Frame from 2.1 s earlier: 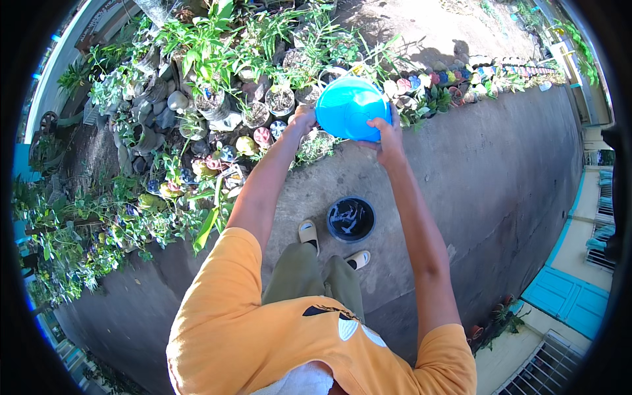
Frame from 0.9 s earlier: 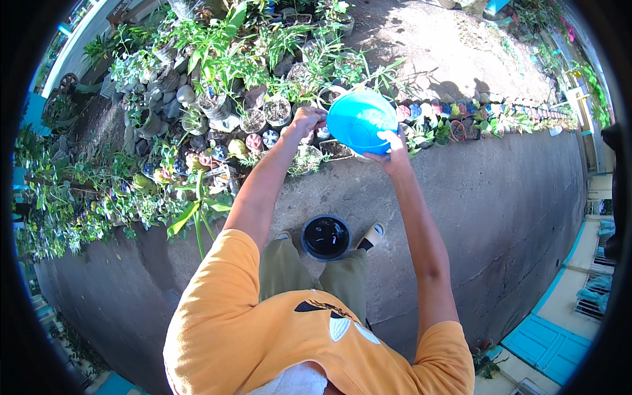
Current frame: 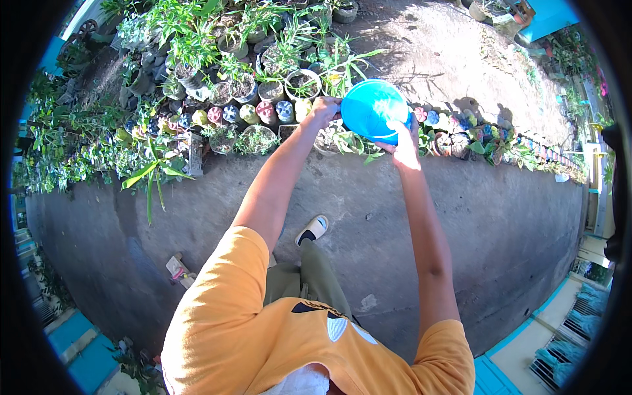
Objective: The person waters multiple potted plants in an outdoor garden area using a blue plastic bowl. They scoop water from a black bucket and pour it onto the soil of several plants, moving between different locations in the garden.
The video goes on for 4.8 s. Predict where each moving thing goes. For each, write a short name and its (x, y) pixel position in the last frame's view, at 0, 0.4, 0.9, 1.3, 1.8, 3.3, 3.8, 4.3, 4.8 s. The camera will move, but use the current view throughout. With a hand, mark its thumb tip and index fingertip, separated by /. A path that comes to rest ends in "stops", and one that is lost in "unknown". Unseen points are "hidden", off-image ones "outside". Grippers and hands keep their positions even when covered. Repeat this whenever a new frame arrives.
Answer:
blue plastic bowl: (376, 112) (391, 112) (393, 108) (386, 95) (338, 38) (275, 9) (246, 10) (237, 9) (217, 8)
left hand: (343, 107)/(347, 102) (355, 109)/(358, 104) (361, 108)/(364, 101) (356, 94)/(357, 93) (306, 55)/(308, 53) (264, 38)/(267, 37) (239, 40)/(240, 39) (230, 36)/(233, 36) (209, 36)/(211, 35)
right hand: (389, 124)/(410, 112) (406, 122)/(424, 115) (408, 118)/(425, 113) (404, 103)/(411, 97) (352, 42)/(369, 36) (283, 9)/(305, 3) (249, 10)/(274, 2) (240, 7)/outside (218, 8)/outside

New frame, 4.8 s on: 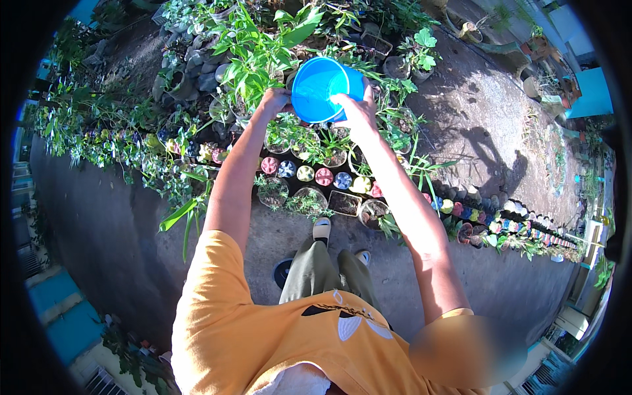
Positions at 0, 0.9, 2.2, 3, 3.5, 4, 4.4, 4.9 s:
blue plastic bowl: (326, 90) (307, 78) (445, 111) (491, 165) (491, 171) (488, 167) stops
left hand: (293, 98)/(295, 95) (275, 92)/(278, 95) (420, 98)/(415, 95) (439, 151)/(441, 147) (434, 154)/(436, 151) (424, 146)/(425, 148) (433, 155)/(436, 150) (433, 156)/(435, 151)
right hand: (332, 99)/(362, 78) (319, 83)/(340, 66) (462, 125)/(467, 121) (498, 179)/(506, 165) (496, 185)/(507, 170) (491, 180)/(503, 165) stops

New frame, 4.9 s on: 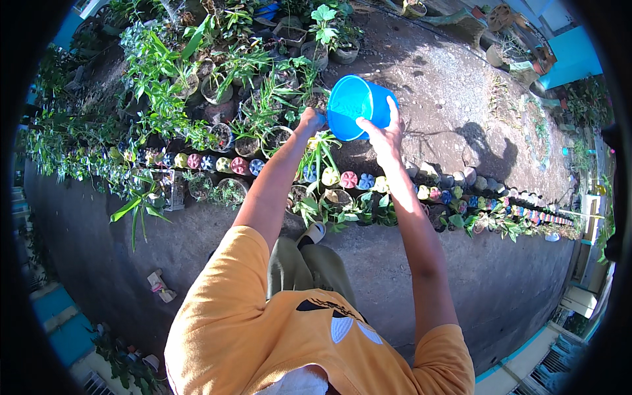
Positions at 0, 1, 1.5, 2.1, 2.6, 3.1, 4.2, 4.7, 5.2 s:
blue plastic bowl: (359, 108) (338, 69) (328, 70) (341, 68) (354, 70) (359, 42) (332, 89) (230, 207) (224, 272)
left hand: (324, 122)/(327, 117) (310, 90)/(314, 85) (302, 87)/(305, 84) (307, 89)/(313, 78) (332, 86)/(337, 83) (344, 63)/(346, 62) (299, 89)/(300, 86) (194, 209)/(194, 206) (201, 281)/(202, 278)
right hand: (358, 121)/(388, 98) (333, 78)/(368, 67) (322, 77)/(357, 67) (336, 77)/(371, 68) (346, 75)/(380, 70) (343, 48)/(381, 36) (347, 90)/(353, 91) (233, 209)/(244, 194) (222, 273)/(232, 253)

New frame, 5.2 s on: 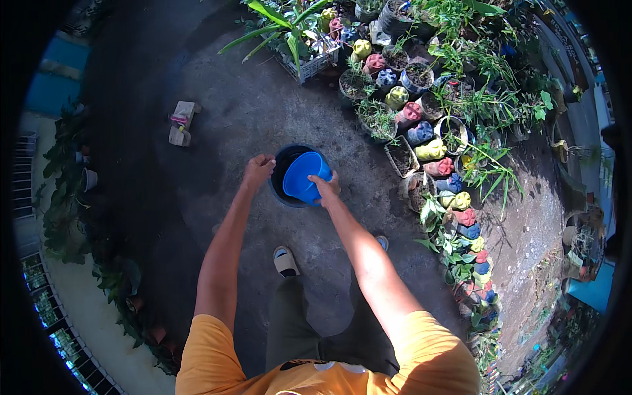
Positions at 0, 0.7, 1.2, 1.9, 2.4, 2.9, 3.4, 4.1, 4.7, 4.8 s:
blue plastic bowl: (307, 178) (306, 175) (304, 174) (291, 169) (440, 139) (561, 256) (569, 285) (598, 213) (594, 172) (594, 166)
left hand: (274, 160)/(275, 158) (276, 179)/(277, 177) (276, 188)/(277, 186) (271, 169)/(265, 170) (397, 132)/(392, 117) (576, 230)/(559, 221) (568, 252)/(565, 256) (597, 182)/(593, 185) (590, 136)/(583, 143) (582, 129)/(576, 136)
right hand: (309, 177)/(335, 170) (297, 179)/(318, 165) (299, 182)/(317, 166) (318, 182)/(311, 165) (469, 175)/(448, 153) (551, 284)/(553, 265) (553, 304)/(562, 296) (598, 236)/(591, 221) (599, 190)/(589, 178) (599, 182)/(592, 168)

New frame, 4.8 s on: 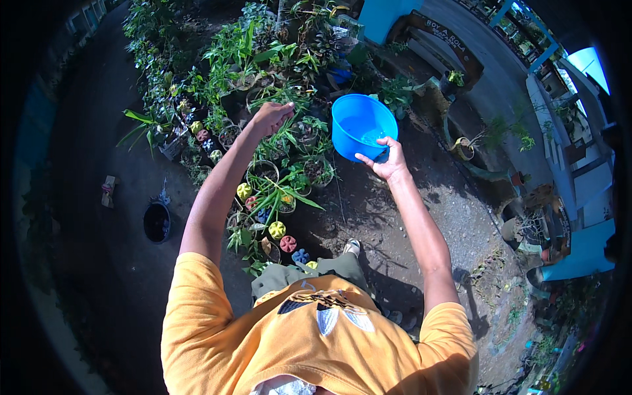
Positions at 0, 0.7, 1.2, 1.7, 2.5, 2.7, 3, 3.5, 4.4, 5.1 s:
blue plastic bowl: (363, 126) (390, 79) (361, 65) (341, 67) (333, 69) (332, 69) (332, 69) (335, 68) (347, 85) (354, 89)
left hand: (294, 103)/(291, 116) (355, 85)/(354, 88) (325, 77)/(326, 80) (314, 80)/(315, 82) (306, 89)/(305, 90) (307, 89)/(307, 91) (308, 90)/(308, 91) (310, 89)/(309, 88) (316, 117)/(319, 118) (327, 120)/(326, 121)
right hand: (380, 139)/(374, 132) (406, 84)/(396, 82) (377, 68)/(368, 66) (357, 68)/(351, 61) (347, 67)/(346, 61) (346, 67)/(345, 61) (346, 66)/(345, 61) (351, 67)/(342, 61) (360, 81)/(346, 72) (367, 84)/(354, 74)

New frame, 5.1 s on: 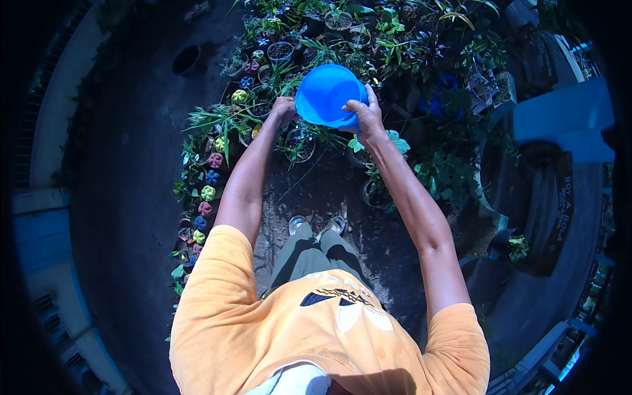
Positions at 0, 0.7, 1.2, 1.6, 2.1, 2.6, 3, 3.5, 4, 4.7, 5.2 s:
blue plastic bowl: (331, 97) (364, 95) (387, 105) (417, 112) (437, 126) (445, 131) (451, 127) (450, 90) (441, 61) (441, 62) (453, 75)
left hand: (303, 105)/(304, 106) (332, 99)/(333, 96) (352, 104)/(351, 103) (383, 107)/(381, 105) (403, 118)/(404, 117) (408, 125)/(409, 122) (423, 106)/(419, 117) (418, 77)/(416, 79) (411, 61)/(410, 63) (407, 62)/(408, 64) (427, 69)/(418, 73)
right hand: (347, 105)/(368, 86) (380, 108)/(399, 90) (404, 116)/(419, 101) (433, 125)/(447, 111) (450, 139)/(463, 128) (459, 145)/(468, 134) (465, 141)/(472, 131) (462, 100)/(475, 101) (448, 69)/(464, 74) (446, 69)/(464, 77) (461, 83)/(475, 91)

